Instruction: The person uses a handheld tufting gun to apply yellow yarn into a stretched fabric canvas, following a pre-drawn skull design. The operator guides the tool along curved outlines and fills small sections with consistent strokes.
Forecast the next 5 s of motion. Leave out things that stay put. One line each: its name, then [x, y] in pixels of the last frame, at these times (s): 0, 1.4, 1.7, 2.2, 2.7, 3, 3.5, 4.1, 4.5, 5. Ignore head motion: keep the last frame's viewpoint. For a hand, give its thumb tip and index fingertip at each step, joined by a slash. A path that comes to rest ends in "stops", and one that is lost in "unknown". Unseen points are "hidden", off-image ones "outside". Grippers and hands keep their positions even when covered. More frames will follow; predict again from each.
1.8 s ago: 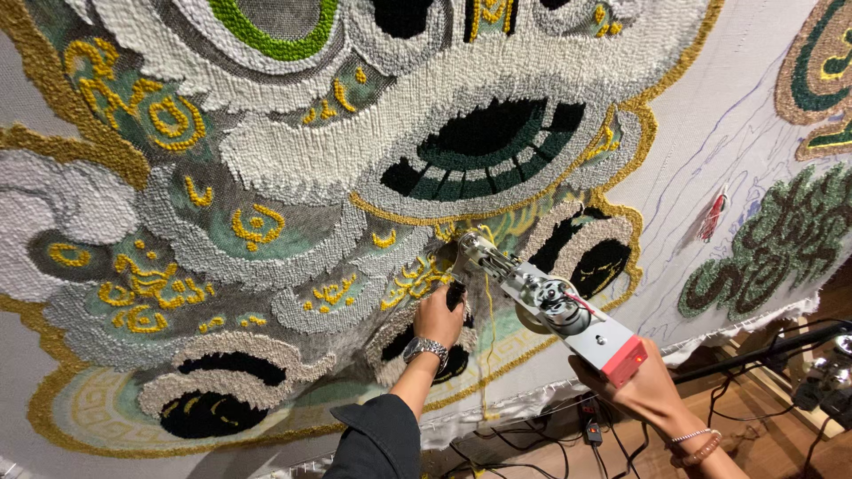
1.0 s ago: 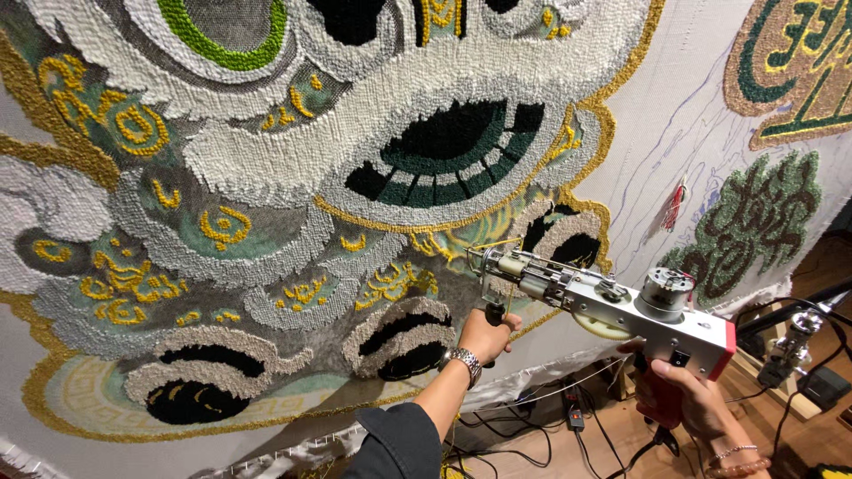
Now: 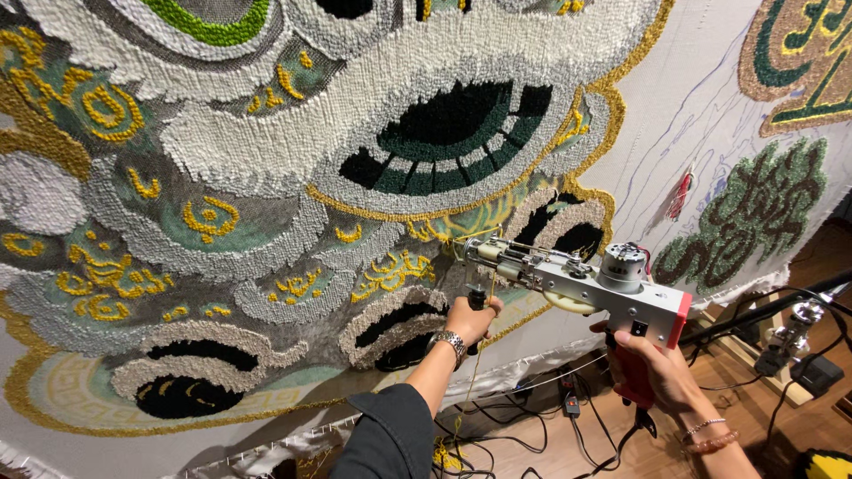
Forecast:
silver and red tufting gun: [588, 289] [541, 283] [533, 288] [526, 291] [532, 285] [575, 277] [623, 294] [625, 299] [618, 301] [611, 300]
left hand: [494, 308]/[499, 308] [457, 274]/[462, 272] [458, 274]/[454, 279] [447, 268]/[456, 269] [457, 271]/[451, 271] [488, 277]/[485, 285] [515, 291]/[501, 309] [447, 242]/[436, 237] [449, 252]/[445, 250] [448, 241]/[439, 248]
right hand: [620, 335]/[617, 347] [553, 335]/[559, 308] [553, 339]/[570, 333] [549, 340]/[553, 313] [551, 337]/[565, 331] [606, 327]/[605, 310] [664, 341]/[626, 327] [663, 351]/[627, 337] [652, 352]/[641, 353] [647, 353]/[636, 352]

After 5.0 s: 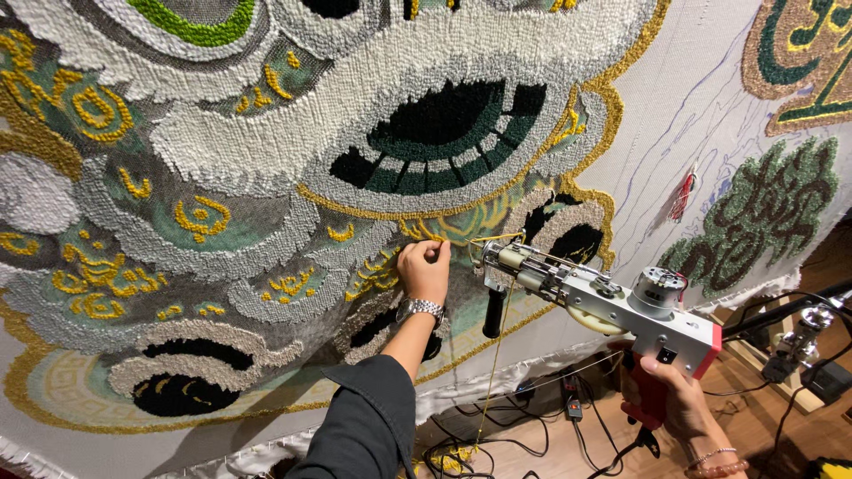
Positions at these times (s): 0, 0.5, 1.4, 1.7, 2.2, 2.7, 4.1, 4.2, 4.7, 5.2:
silver and red tufting gun: [612, 306] [612, 305] [587, 295] [586, 295] [564, 286] [542, 295] [513, 297] [513, 296] [516, 296] [532, 296]
left hand: [448, 243]/[438, 250] [462, 267]/[455, 270] [443, 248]/[439, 222] [443, 249]/[438, 222] [487, 295]/[474, 287] [478, 293]/[465, 294] [428, 289]/[431, 280] [426, 289]/[430, 279] [430, 280]/[432, 280] [459, 282]/[446, 281]
right hand: [648, 361]/[638, 360] [646, 360]/[633, 358] [617, 348]/[607, 343] [613, 347]/[606, 348] [585, 346]/[586, 334] [556, 351]/[572, 313] [544, 350]/[557, 332] [543, 349]/[557, 332] [535, 351]/[551, 331] [550, 357]/[557, 335]

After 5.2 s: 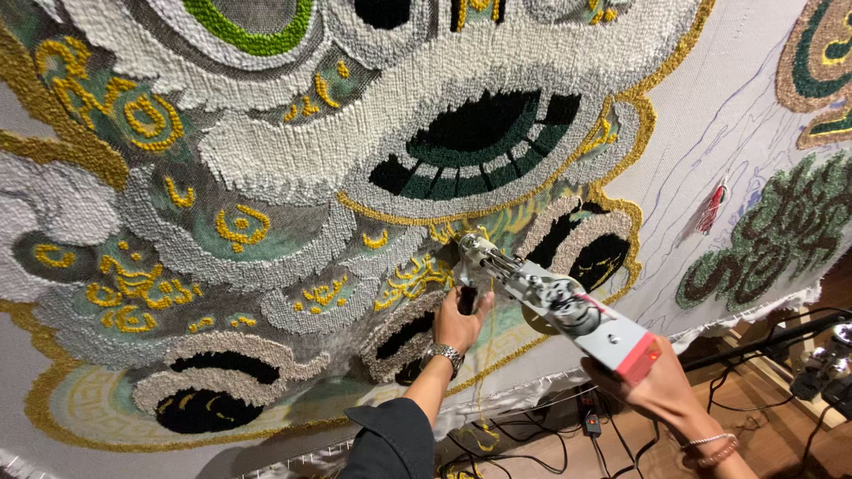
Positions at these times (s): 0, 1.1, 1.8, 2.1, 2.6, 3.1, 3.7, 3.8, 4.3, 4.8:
silver and red tufting gun: [564, 309] [670, 308] [646, 317] [634, 314] [622, 318] [620, 311] [578, 296] [573, 298] [568, 299] [564, 302]
left hand: [487, 295]/[472, 294] [483, 270]/[474, 278] [543, 336]/[525, 307] [543, 324]/[537, 326] [523, 332]/[518, 341] [535, 328]/[519, 324] [489, 301]/[474, 304] [482, 296]/[467, 303] [475, 290]/[464, 298] [474, 290]/[464, 293]
right hand: [590, 372]/[594, 350] [715, 362]/[662, 346] [691, 374]/[659, 368] [677, 368]/[643, 366] [670, 371]/[629, 369] [663, 365]/[632, 366] [599, 352]/[606, 364] [591, 355]/[597, 368] [582, 357]/[588, 373] [573, 367]/[580, 359]

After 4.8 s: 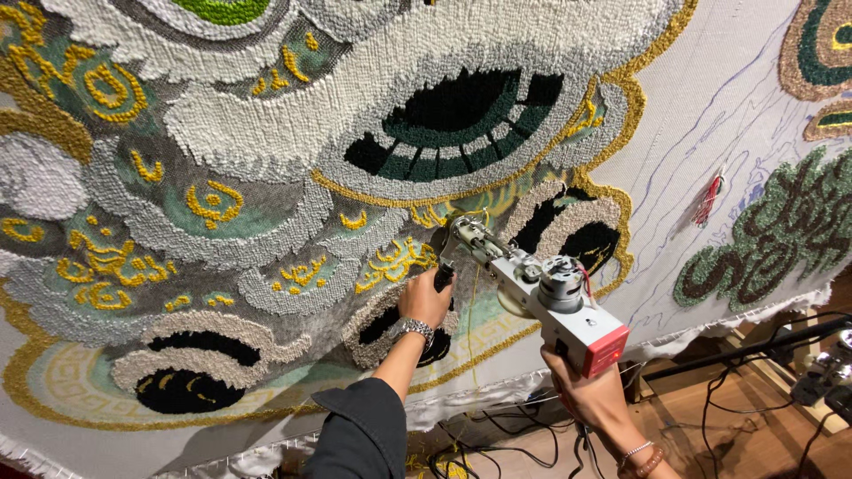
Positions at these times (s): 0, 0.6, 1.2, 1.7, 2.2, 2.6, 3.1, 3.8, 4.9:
silver and red tufting gun: [543, 290] [531, 297] [530, 296] [541, 289] [578, 289] [637, 311] [645, 312] [658, 317] [624, 318]
left hand: [455, 276]/[446, 279] [456, 274]/[447, 279] [443, 288]/[451, 278] [459, 270]/[452, 276] [495, 288]/[485, 272] [528, 308]/[525, 313] [541, 307]/[529, 301] [546, 303]/[546, 306] [523, 327]/[525, 330]
right hand: [546, 355]/[555, 347] [541, 361]/[557, 357] [549, 360]/[566, 344] [550, 351]/[556, 330] [599, 350]/[603, 334] [679, 375]/[654, 377] [687, 378]/[646, 363] [698, 383]/[668, 380] [664, 378]/[647, 387]

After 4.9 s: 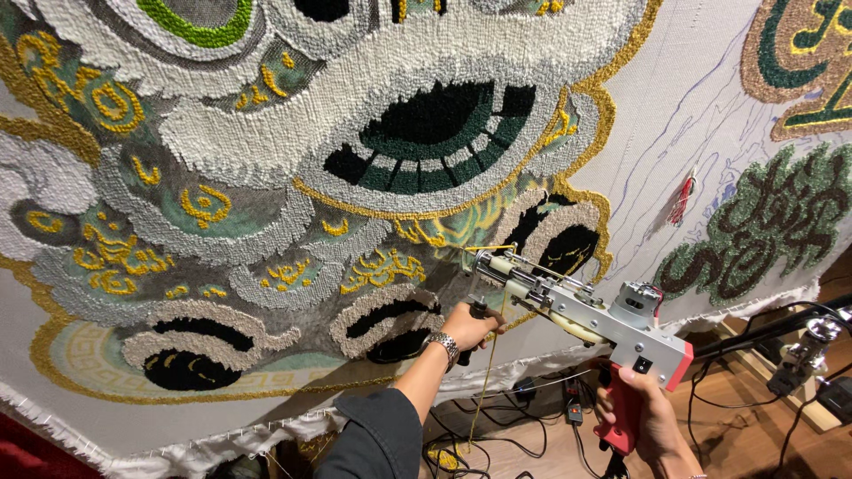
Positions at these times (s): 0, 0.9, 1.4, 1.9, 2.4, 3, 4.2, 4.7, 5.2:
silver and red tufting gun: [592, 314] [578, 300] [563, 285] [564, 285] [561, 285] [534, 284] [523, 281] [518, 287] [520, 299]
left hand: [498, 321]/[501, 324] [492, 305]/[489, 314] [483, 295]/[486, 299] [480, 305]/[474, 309] [478, 305]/[468, 307] [463, 280]/[451, 290] [450, 275]/[442, 281] stops
right hand: [625, 371]/[611, 380] [604, 350]/[590, 360] [578, 337]/[574, 346] [575, 335]/[559, 333] [573, 334]/[556, 335] [539, 337]/[549, 319] [544, 333]/[553, 317] [550, 333]/[558, 318] [551, 347]/[555, 314]

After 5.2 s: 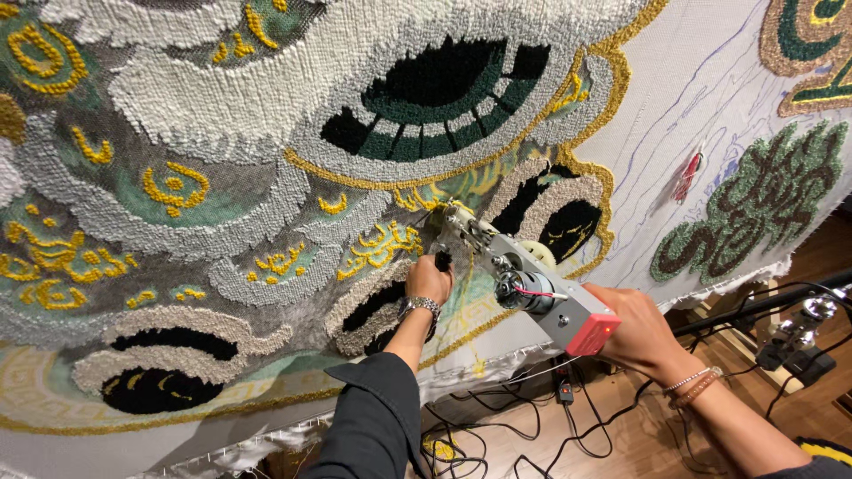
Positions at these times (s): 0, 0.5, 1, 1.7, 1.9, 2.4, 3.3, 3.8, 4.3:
silver and red tufting gun: [532, 283] [535, 282] [538, 273] [543, 269] [544, 270] [604, 277] [633, 283] [615, 300] [612, 302]
left hand: [451, 261]/[445, 267] [443, 262]/[444, 275] [449, 261]/[444, 269] [441, 261]/[438, 269] [446, 261]/[442, 270] [514, 279]/[491, 293] [526, 280]/[525, 281] [515, 306]/[514, 308] [514, 310]/[513, 311]
right hand: [575, 333]/[577, 298] [582, 325]/[589, 294] [586, 321]/[583, 290] [566, 329]/[561, 307] [567, 334]/[569, 311] [643, 337]/[631, 337] [655, 353]/[633, 345] [641, 371]/[636, 372] [636, 367]/[638, 381]

